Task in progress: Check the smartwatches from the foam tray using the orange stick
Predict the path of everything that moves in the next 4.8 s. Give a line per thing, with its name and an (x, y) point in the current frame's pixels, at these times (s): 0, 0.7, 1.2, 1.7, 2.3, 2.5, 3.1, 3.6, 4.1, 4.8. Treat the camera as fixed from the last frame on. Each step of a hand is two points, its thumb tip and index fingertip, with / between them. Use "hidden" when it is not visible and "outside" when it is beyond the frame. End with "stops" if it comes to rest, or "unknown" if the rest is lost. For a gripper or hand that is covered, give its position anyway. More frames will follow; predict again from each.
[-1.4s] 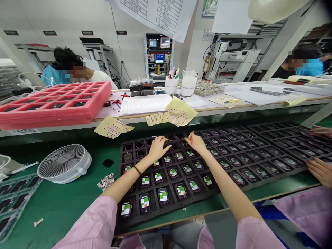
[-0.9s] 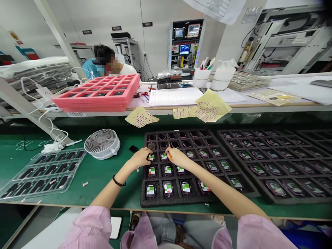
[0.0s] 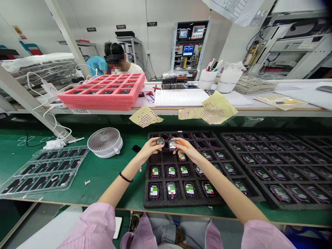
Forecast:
orange stick: (181, 143) (191, 141) (191, 141) (192, 142) (192, 142) (191, 142) (190, 143) (191, 143) stops
purple smartwatch: (160, 142) (171, 140) (171, 141) (172, 141) (170, 135) (170, 135) (170, 136) (170, 137) stops
purple smartwatch: (172, 145) (181, 142) (181, 142) (183, 143) (182, 143) (180, 142) (180, 142) (181, 143) stops
left hand: (164, 146)/(161, 139) (173, 137)/(174, 136) (176, 140)/(175, 137) (174, 139)/(175, 137) (174, 143)/(171, 131) (174, 139)/(171, 131) (171, 134)/(171, 131) (170, 133)/(172, 133) stops
right hand: (173, 145)/(171, 141) (183, 141)/(181, 138) (183, 142)/(181, 139) (184, 140)/(182, 139) (183, 141)/(182, 138) (181, 144)/(181, 138) (180, 145)/(180, 139) (182, 143)/(181, 140) (182, 143)/(182, 139) (185, 140)/(182, 139)

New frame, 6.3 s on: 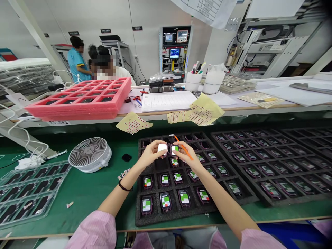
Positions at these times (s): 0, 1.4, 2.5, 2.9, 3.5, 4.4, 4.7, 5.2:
orange stick: (184, 147) (185, 147) (181, 149) (182, 154) (182, 154) (197, 155) stops
purple smartwatch: (162, 149) (160, 149) (169, 152) (167, 155) (169, 158) (166, 151) stops
purple smartwatch: (175, 149) (176, 150) (174, 152) (172, 153) (174, 156) (170, 150) stops
left hand: (169, 151)/(166, 145) (164, 143)/(164, 144) (171, 159)/(172, 146) (169, 160)/(172, 148) (172, 162)/(176, 150) (169, 157)/(170, 144) stops
right hand: (173, 151)/(174, 145) (175, 148)/(175, 145) (174, 147)/(170, 146) (171, 158)/(167, 148) (172, 160)/(168, 150) (198, 146)/(186, 157) (197, 145)/(184, 156) (197, 146)/(184, 159)

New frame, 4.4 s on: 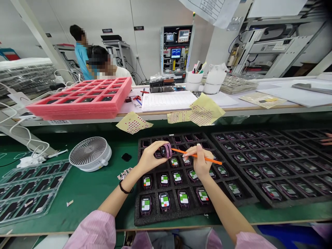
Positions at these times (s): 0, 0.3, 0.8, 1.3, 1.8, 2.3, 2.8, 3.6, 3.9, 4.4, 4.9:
orange stick: (197, 156) (196, 156) (196, 157) (193, 151) (190, 155) (187, 155) (197, 147) (193, 150) stops
purple smartwatch: (165, 151) (165, 151) (166, 153) (160, 158) (153, 162) (146, 166) stops
purple smartwatch: (169, 150) (169, 150) (170, 152) (164, 159) (161, 163) hidden hidden hidden hidden hidden hidden
purple smartwatch: (174, 162) (174, 162) (174, 162) (174, 162) (174, 162) (175, 162) (175, 149) stops
purple smartwatch: (186, 160) (186, 160) (186, 160) (186, 160) (186, 160) (189, 161) (190, 150) stops
left hand: (168, 157)/(169, 144) (168, 157)/(169, 144) (169, 159)/(171, 145) (165, 166)/(165, 155) (151, 168)/(154, 160) (176, 167)/(175, 160) (179, 155)/(175, 145) (178, 152)/(177, 146) (177, 151)/(177, 146) (177, 150)/(178, 146) (178, 152)/(177, 144)
right hand: (198, 146)/(185, 157) (196, 145)/(184, 156) (197, 146)/(184, 159) (188, 144)/(180, 153) (187, 155)/(184, 155) (183, 155)/(180, 158) (186, 150)/(183, 144) (186, 154)/(182, 148) stops

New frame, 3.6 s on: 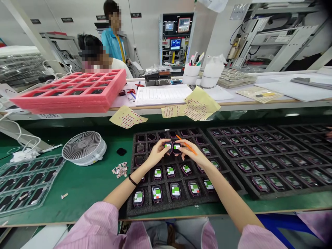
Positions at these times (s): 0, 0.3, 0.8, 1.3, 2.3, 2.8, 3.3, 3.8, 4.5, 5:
purple smartwatch: (177, 147) (177, 148) (178, 147) (178, 147) (180, 147) (179, 147) (180, 148) (182, 148) (183, 149) (181, 147)

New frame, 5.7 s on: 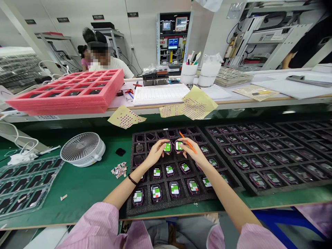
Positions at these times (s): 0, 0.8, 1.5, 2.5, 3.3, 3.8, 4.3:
orange stick: (188, 143) (189, 143) (186, 143) (180, 146) (184, 151) (193, 143) (192, 148)
purple smartwatch: (167, 147) (167, 147) (166, 146) (168, 152) (170, 154) (166, 147) (166, 147)
purple smartwatch: (179, 145) (184, 146) (178, 146) (173, 148) (175, 152) (170, 146) (170, 146)
left hand: (167, 144)/(170, 141) (168, 145)/(169, 142) (170, 149)/(168, 140) (171, 155)/(173, 145) (177, 159)/(177, 147) (172, 153)/(170, 141) (172, 152)/(169, 141)
right hand: (179, 145)/(178, 141) (181, 142)/(181, 143) (178, 146)/(176, 141) (172, 152)/(169, 141) (173, 156)/(169, 144) (194, 137)/(182, 141) (193, 140)/(183, 150)

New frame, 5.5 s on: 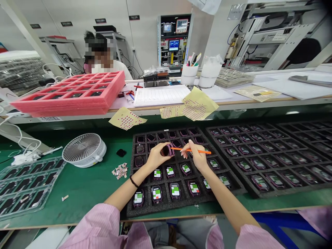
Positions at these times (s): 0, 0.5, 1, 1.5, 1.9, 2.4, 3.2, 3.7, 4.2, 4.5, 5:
orange stick: (191, 150) (214, 149) (210, 146) (210, 146) (210, 142) (209, 136) (198, 139) stops
purple smartwatch: (167, 151) (178, 152) hidden hidden hidden hidden hidden hidden hidden hidden hidden
purple smartwatch: (171, 150) (183, 153) (181, 154) hidden hidden hidden hidden hidden hidden hidden hidden
purple smartwatch: (194, 152) (194, 152) (194, 152) (194, 151) (194, 151) (178, 141) (179, 145) stops
purple smartwatch: (205, 150) (205, 150) (205, 150) (205, 149) (205, 150) (197, 139) (189, 141) stops
left hand: (173, 155)/(171, 144) (184, 159)/(178, 150) (184, 159)/(183, 150) (196, 155)/(191, 149) (195, 158)/(193, 149) (184, 146)/(178, 137) (180, 144)/(180, 141) (181, 144)/(180, 142) (180, 143)/(180, 141) (179, 142)/(180, 141) (180, 145)/(178, 138)
right hand: (190, 141)/(182, 153) (207, 139)/(204, 150) (205, 141)/(206, 147) (205, 142)/(201, 147) (203, 143)/(201, 147) (197, 136)/(193, 135) (191, 141)/(186, 137) stops

